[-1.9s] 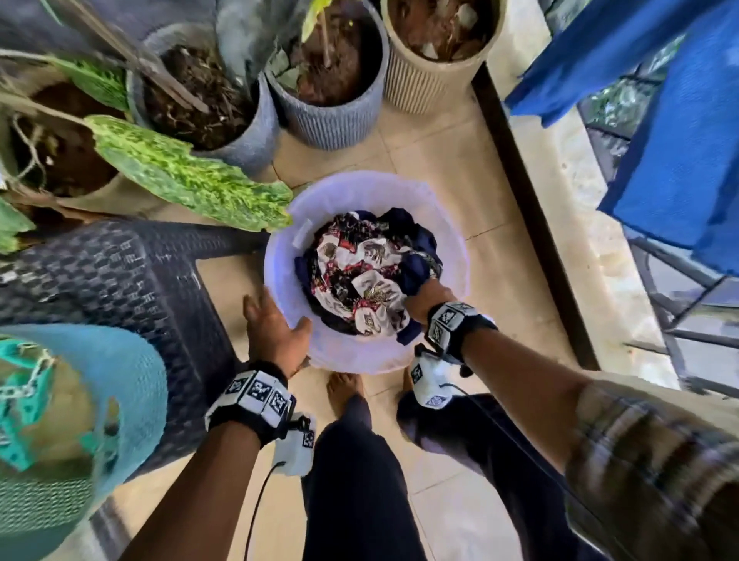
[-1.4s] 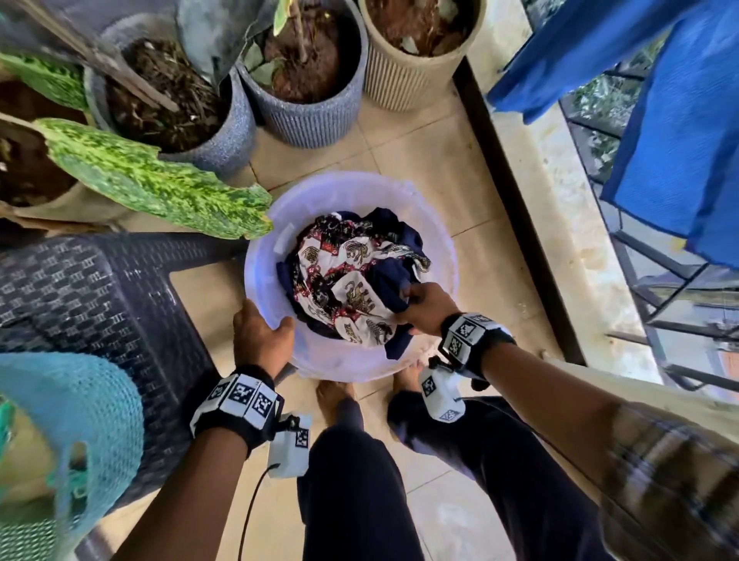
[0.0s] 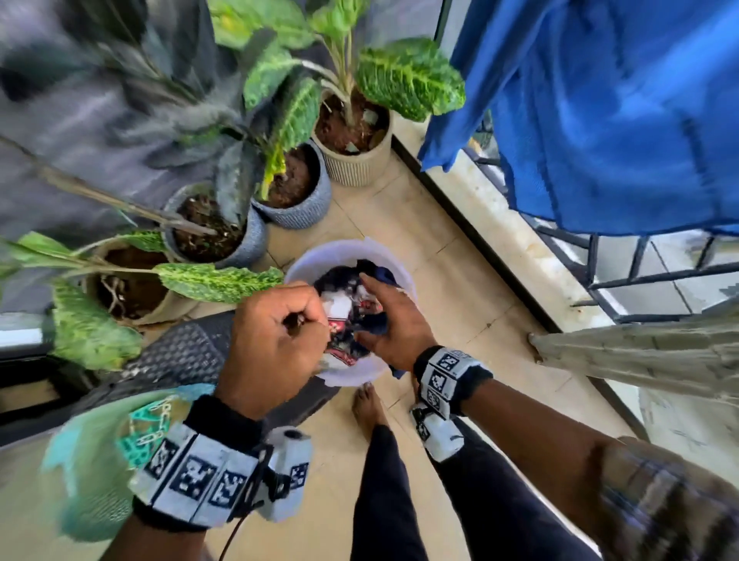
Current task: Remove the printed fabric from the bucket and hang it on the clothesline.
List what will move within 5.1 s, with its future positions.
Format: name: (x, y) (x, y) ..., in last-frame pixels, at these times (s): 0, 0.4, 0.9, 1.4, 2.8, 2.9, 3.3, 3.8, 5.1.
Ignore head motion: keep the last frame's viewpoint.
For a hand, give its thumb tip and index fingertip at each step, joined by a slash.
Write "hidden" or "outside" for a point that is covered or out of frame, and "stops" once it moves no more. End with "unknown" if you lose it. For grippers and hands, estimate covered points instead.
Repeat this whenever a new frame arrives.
elephant-print fabric garment: (344, 315) (278, 360) (400, 358) (492, 444) outside outside outside outside outside
left hand: (318, 323)/(314, 339) (119, 300)/(139, 320) (290, 377)/(298, 382) (407, 341)/(432, 369) (536, 516)/(565, 480) (527, 490)/(546, 488) outside (577, 502)/(522, 445) unknown
right hand: (356, 333)/(364, 278) (341, 333)/(351, 323) (465, 291)/(470, 300) outside outside unknown

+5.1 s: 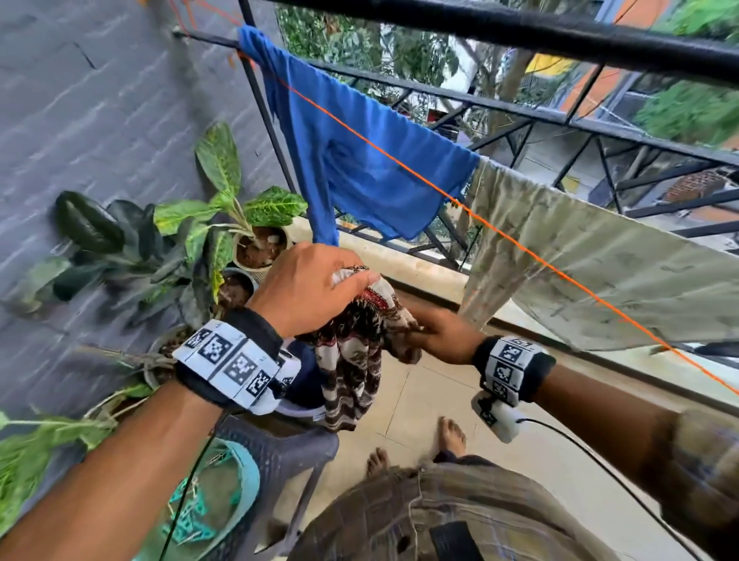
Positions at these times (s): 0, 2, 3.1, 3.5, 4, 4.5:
elephant-print fabric garment: (352, 341) (609, 248) outside outside outside outside
left hand: (376, 268)/(357, 276) (404, 317)/(402, 304) outside outside outside outside
right hand: (401, 338)/(393, 322) outside outside outside outside outside

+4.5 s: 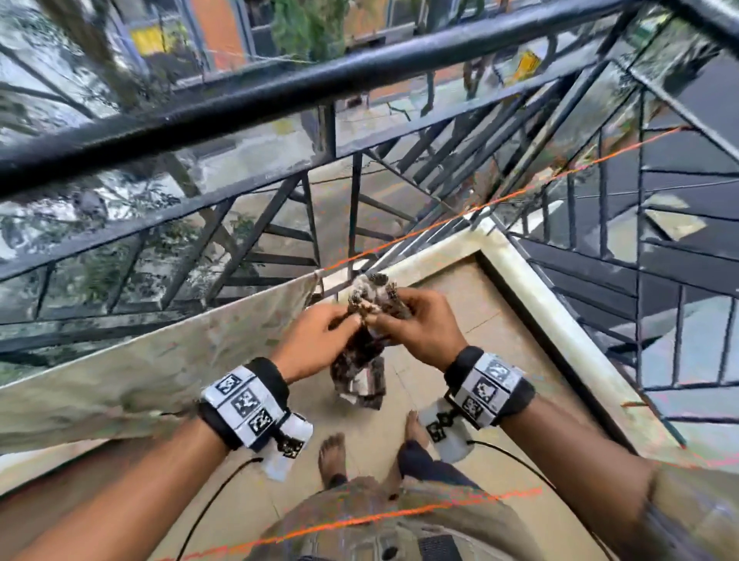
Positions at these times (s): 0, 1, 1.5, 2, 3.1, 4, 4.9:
elephant-print fabric garment: (364, 345) (471, 298) (468, 278) (503, 103) (428, 244) (420, 253) (398, 278)
left hand: (363, 316)/(358, 334) (402, 295)/(389, 288) (377, 276)/(363, 275) outside (356, 240)/(363, 238) (368, 280)/(370, 283) (310, 296)/(312, 298)
right hand: (370, 319)/(374, 318) (568, 212)/(541, 199) (567, 206)/(564, 208) outside (469, 192)/(458, 190) (427, 245)/(429, 256) (451, 236)/(452, 241)

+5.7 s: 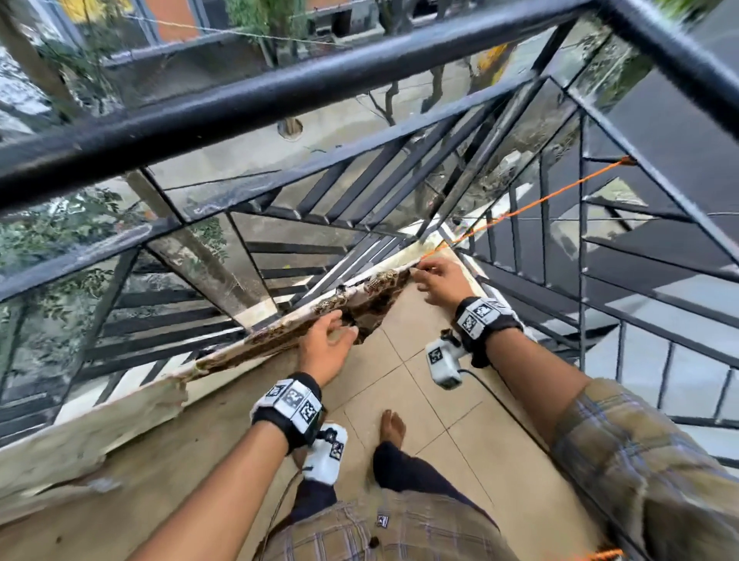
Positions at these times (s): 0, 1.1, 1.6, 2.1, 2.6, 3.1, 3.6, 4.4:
elephant-print fabric garment: (318, 318) (346, 308) (350, 305) (343, 309) (345, 311) (337, 312) stops
left hand: (355, 328)/(342, 313) (361, 313)/(359, 333) (363, 265)/(352, 264) (368, 287)/(364, 284) (363, 291)/(359, 286) (345, 326)/(350, 315) outside outside
right hand: (411, 272)/(417, 272) (499, 218)/(501, 221) (501, 193)/(499, 192) (503, 227)/(492, 225) (511, 224)/(497, 222) (469, 213)/(462, 209) (46, 519)/(50, 501) outside

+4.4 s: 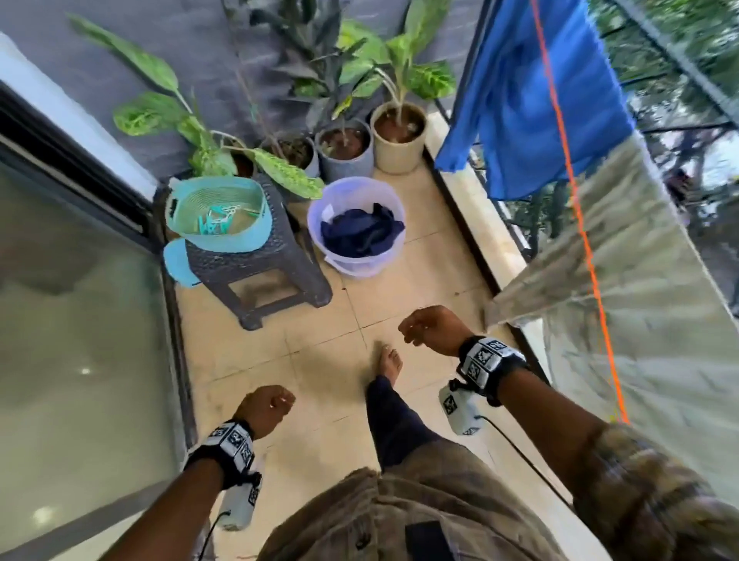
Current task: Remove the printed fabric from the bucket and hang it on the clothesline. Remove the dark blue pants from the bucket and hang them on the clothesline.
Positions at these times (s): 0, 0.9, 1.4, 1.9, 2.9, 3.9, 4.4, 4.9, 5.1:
dark blue pants: (360, 231) (360, 231) (363, 221) (360, 179) (416, 149) (415, 296) (467, 379) (550, 552) outside
left hand: (281, 411)/(291, 408) (331, 227)/(337, 226) (343, 217)/(349, 216) (345, 190)/(358, 166) (410, 20)/outside (389, 242)/(409, 243) (394, 362)/(454, 311) (465, 468)/(482, 472) (485, 450)/(514, 455)
right hand: (421, 335)/(405, 337) (390, 221)/(400, 225) (382, 226)/(384, 223) (356, 157)/(344, 152) (419, 162)/(433, 149) (453, 230)/(469, 244) (576, 396)/(614, 405) outside outside

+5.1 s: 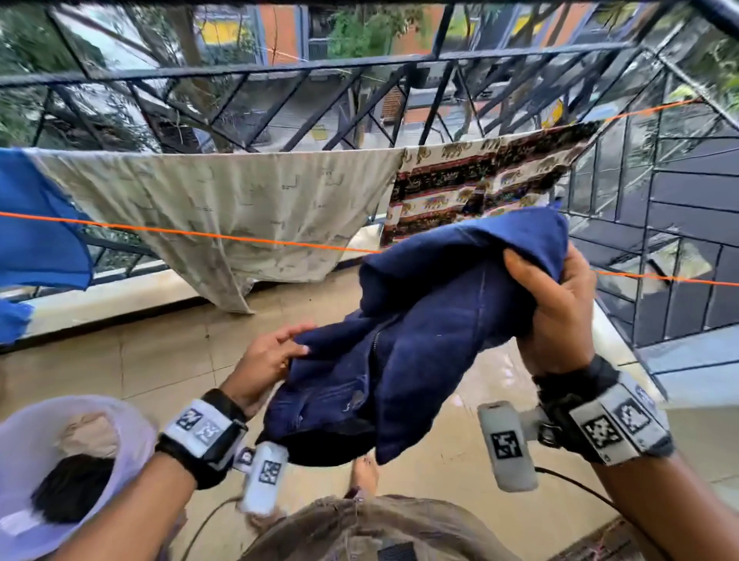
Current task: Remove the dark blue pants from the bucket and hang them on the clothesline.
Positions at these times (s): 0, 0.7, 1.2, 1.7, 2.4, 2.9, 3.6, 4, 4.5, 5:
dark blue pants: (421, 330) (417, 368) (262, 351) (234, 367) (285, 391) (311, 393) (311, 370) (341, 364) (307, 408) (294, 359)
left hand: (312, 351)/(318, 327) (359, 290)/(368, 272) (232, 270)/(225, 243) (158, 296)/(140, 264) (271, 346)/(210, 326) (320, 332)/(289, 284) (292, 317)/(235, 317) (228, 348)/(232, 338) (152, 366)/(215, 365) (174, 344)/(189, 332)
right hand: (506, 254)/(516, 234) (494, 345)/(490, 345) (278, 431)/(291, 318) (227, 273)/(204, 264) (230, 323)/(241, 326) (298, 319)/(289, 300) (414, 335)/(409, 328) (477, 308)/(468, 286) (432, 396)/(447, 377) (379, 309)/(397, 270)

